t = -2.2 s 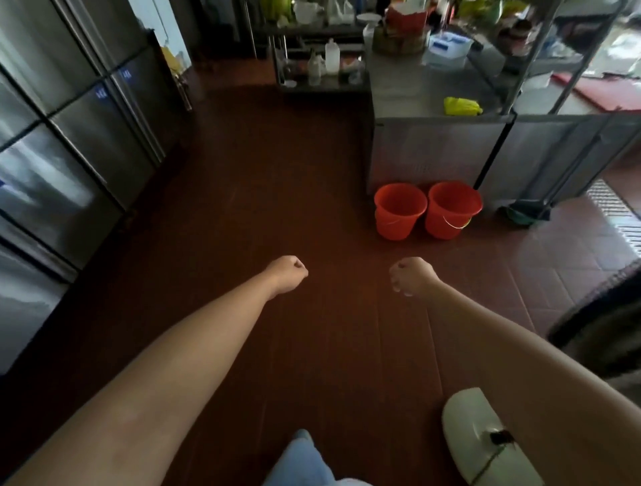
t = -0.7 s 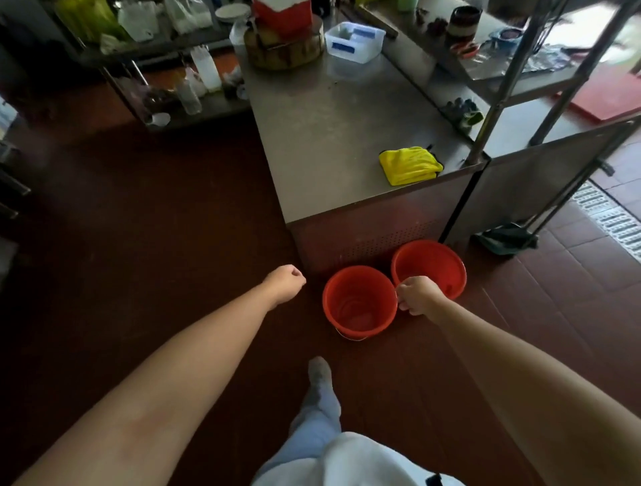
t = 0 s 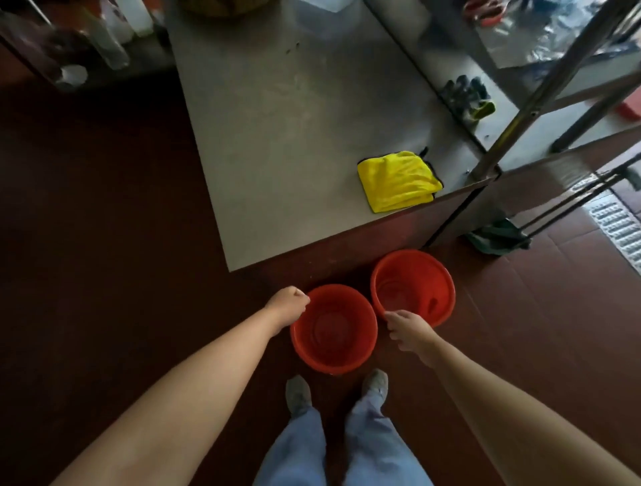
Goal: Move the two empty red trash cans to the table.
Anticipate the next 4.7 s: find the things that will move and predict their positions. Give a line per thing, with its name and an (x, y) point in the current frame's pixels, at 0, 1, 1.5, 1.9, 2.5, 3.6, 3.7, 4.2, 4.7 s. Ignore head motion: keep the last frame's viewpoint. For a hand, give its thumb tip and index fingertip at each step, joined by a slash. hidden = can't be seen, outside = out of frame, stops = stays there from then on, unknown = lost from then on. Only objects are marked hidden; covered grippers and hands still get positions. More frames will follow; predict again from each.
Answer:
red plastic bucket: (334, 329) (334, 329) (334, 329) (334, 333) (338, 334) (297, 324) (289, 314) (277, 220) (268, 158)
left hand: (306, 299)/(307, 306) (286, 306)/(294, 315) (285, 303)/(290, 313) (285, 304)/(292, 319) (270, 309)/(283, 323) (125, 281)/(168, 313) (103, 262)/(151, 299) (87, 138)/(137, 192) (118, 92)/(159, 142)
right hand: (384, 316)/(382, 322) (382, 311)/(372, 320) (383, 316)/(377, 326) (384, 313)/(372, 326) (397, 302)/(384, 319) (393, 251)/(385, 284) (389, 228)/(389, 269) (363, 105)/(372, 158) (338, 63)/(343, 105)

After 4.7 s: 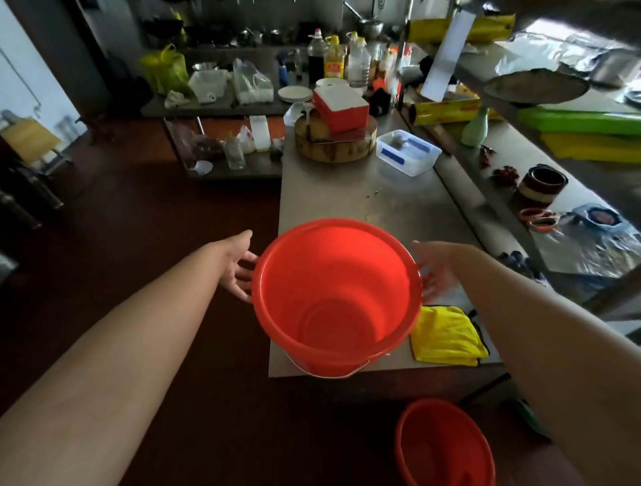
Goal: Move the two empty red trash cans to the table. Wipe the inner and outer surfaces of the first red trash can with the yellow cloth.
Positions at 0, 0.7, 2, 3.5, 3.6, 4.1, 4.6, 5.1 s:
yellow cloth with black trim: (447, 336) (447, 336) (447, 336) (491, 269) (498, 257) (387, 309) (366, 335) (361, 340)
left hand: (251, 233)/(262, 266) (268, 214)/(266, 228) (453, 287)/(444, 297) (494, 262)/(483, 273) (472, 260)/(463, 267) (346, 344)/(341, 320) (319, 365)/(324, 334) (287, 346)/(307, 324)
right hand: (410, 246)/(408, 274) (420, 248)/(423, 270) (515, 293)/(522, 313) (511, 283)/(502, 266) (516, 268)/(507, 252) (409, 350)/(402, 304) (346, 367)/(353, 333) (345, 362)/(337, 331)

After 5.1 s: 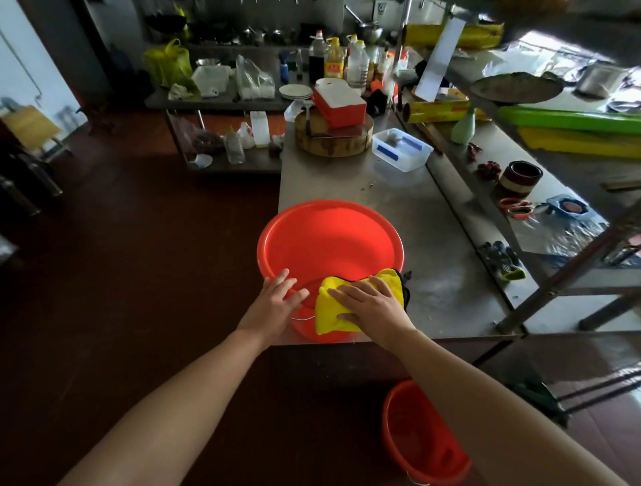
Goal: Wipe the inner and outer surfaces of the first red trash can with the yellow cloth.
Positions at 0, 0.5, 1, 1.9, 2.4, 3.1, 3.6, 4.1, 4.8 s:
red plastic bucket: (330, 266) (327, 266) (328, 270) (316, 266) (317, 269) (321, 269) (323, 263) stops
yellow cloth with black trim: (353, 301) (372, 292) (367, 302) (360, 290) (356, 302) (357, 305) (348, 314) (360, 300) (359, 299)
left hand: (287, 305)/(305, 286) (317, 313)/(315, 290) (285, 298)/(298, 291) (279, 300)/(289, 282) (268, 305)/(278, 298) (273, 306)/(283, 294) (304, 310)/(312, 299) (268, 291)/(284, 278) (266, 283)/(280, 276)
right hand: (338, 315)/(332, 290) (363, 308)/(355, 286) (362, 323)/(354, 293) (356, 303)/(345, 282) (350, 314)/(340, 292) (352, 312)/(343, 292) (339, 313)/(335, 294) (355, 300)/(349, 284) (354, 305)/(348, 285)

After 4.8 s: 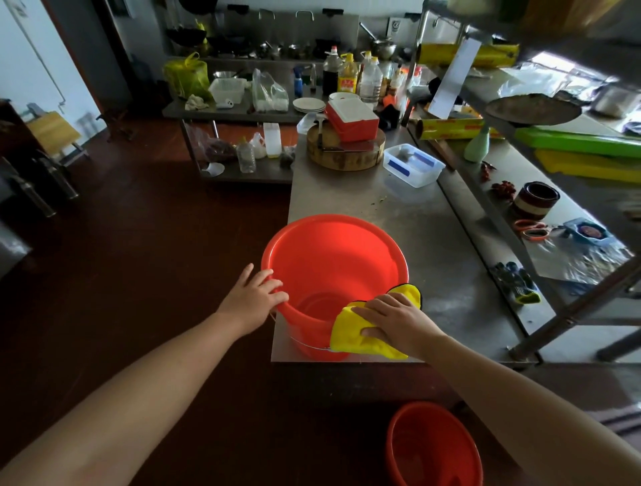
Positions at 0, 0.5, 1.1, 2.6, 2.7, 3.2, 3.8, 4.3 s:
red plastic bucket: (334, 283) (338, 286) (338, 285) (343, 319) (341, 325) (341, 326) (336, 306) (357, 307)
yellow cloth with black trim: (369, 324) (374, 329) (388, 318) (400, 367) (401, 372) (400, 377) (375, 384) (366, 371)
left hand: (273, 301)/(288, 294) (300, 326)/(308, 318) (270, 293)/(277, 268) (283, 278)/(296, 237) (286, 273)/(304, 233) (294, 264)/(311, 234) (297, 269)/(316, 242) (321, 272)/(344, 247)
right hand: (363, 329)/(357, 307) (368, 335)/(362, 314) (382, 319)/(372, 300) (414, 407)/(384, 392) (414, 409)/(385, 397) (407, 427)/(378, 393) (367, 379)/(355, 345) (361, 362)/(357, 333)

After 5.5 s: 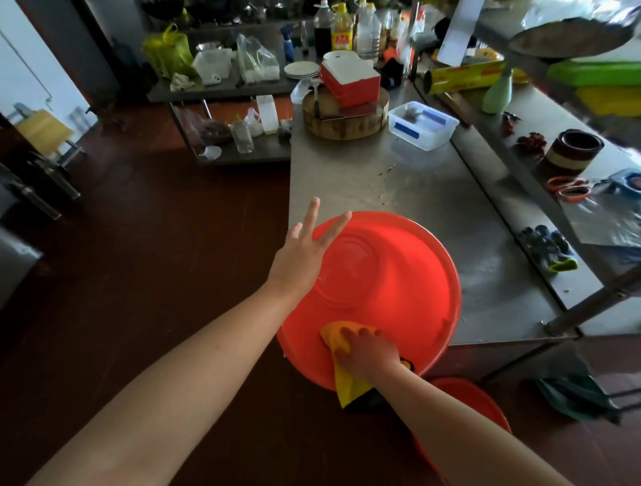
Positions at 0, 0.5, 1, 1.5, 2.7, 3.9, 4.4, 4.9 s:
red plastic bucket: (369, 299) (364, 294) (365, 288) (358, 283) (364, 276) (374, 259) (371, 265) (373, 273)
yellow cloth with black trim: (353, 363) (357, 357) (365, 349) (365, 336) (372, 326) (368, 316) (367, 315) (375, 318)
left hand: (301, 257)/(348, 212) (302, 252)/(324, 208) (319, 254)/(347, 215) (306, 246)/(334, 220) (282, 249)/(291, 255) (285, 285)/(308, 274) (340, 355)/(338, 332) (348, 368)/(344, 342)
right hand: (337, 348)/(345, 330) (338, 349)/(342, 330) (346, 343)/(348, 325) (348, 330)/(340, 316) (362, 317)/(352, 307) (374, 355)/(357, 317) (351, 347)/(364, 319) (355, 322)/(359, 303)

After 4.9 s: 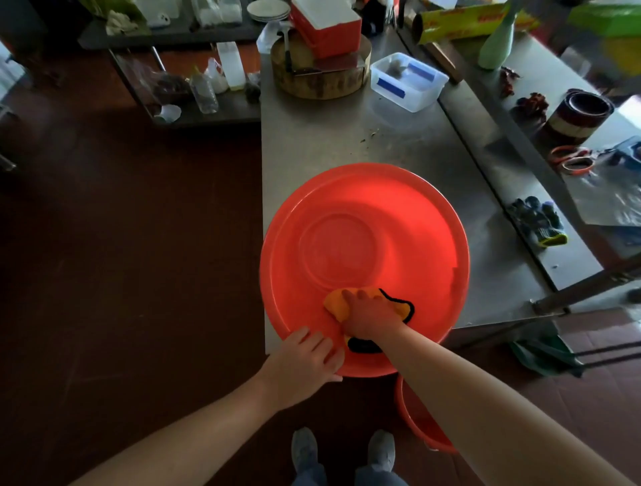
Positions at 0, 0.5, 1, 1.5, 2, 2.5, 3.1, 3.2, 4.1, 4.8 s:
red plastic bucket: (364, 269) (363, 276) (381, 281) (376, 273) (388, 277) (384, 275) (380, 269) (382, 268) (380, 266) (365, 253)
yellow cloth with black trim: (365, 313) (353, 313) (403, 292) (375, 314) (377, 328) (423, 300) (423, 319) (427, 319) (367, 299) (380, 326)
left hand: (339, 378)/(333, 349) (342, 388)/(337, 360) (351, 387)/(346, 356) (363, 389)/(356, 360) (359, 386)/(349, 360) (357, 386)/(348, 358) (357, 380)/(346, 354) (360, 381)/(348, 355) (353, 379)/(346, 352) (356, 365)/(347, 339)
right hand: (343, 319)/(347, 296) (334, 314)/(330, 299) (383, 301)/(378, 293) (362, 318)/(353, 303) (363, 332)/(357, 311) (408, 324)/(398, 303) (407, 337)/(392, 315) (409, 337)/(396, 315) (353, 306)/(350, 294) (367, 329)/(360, 310)

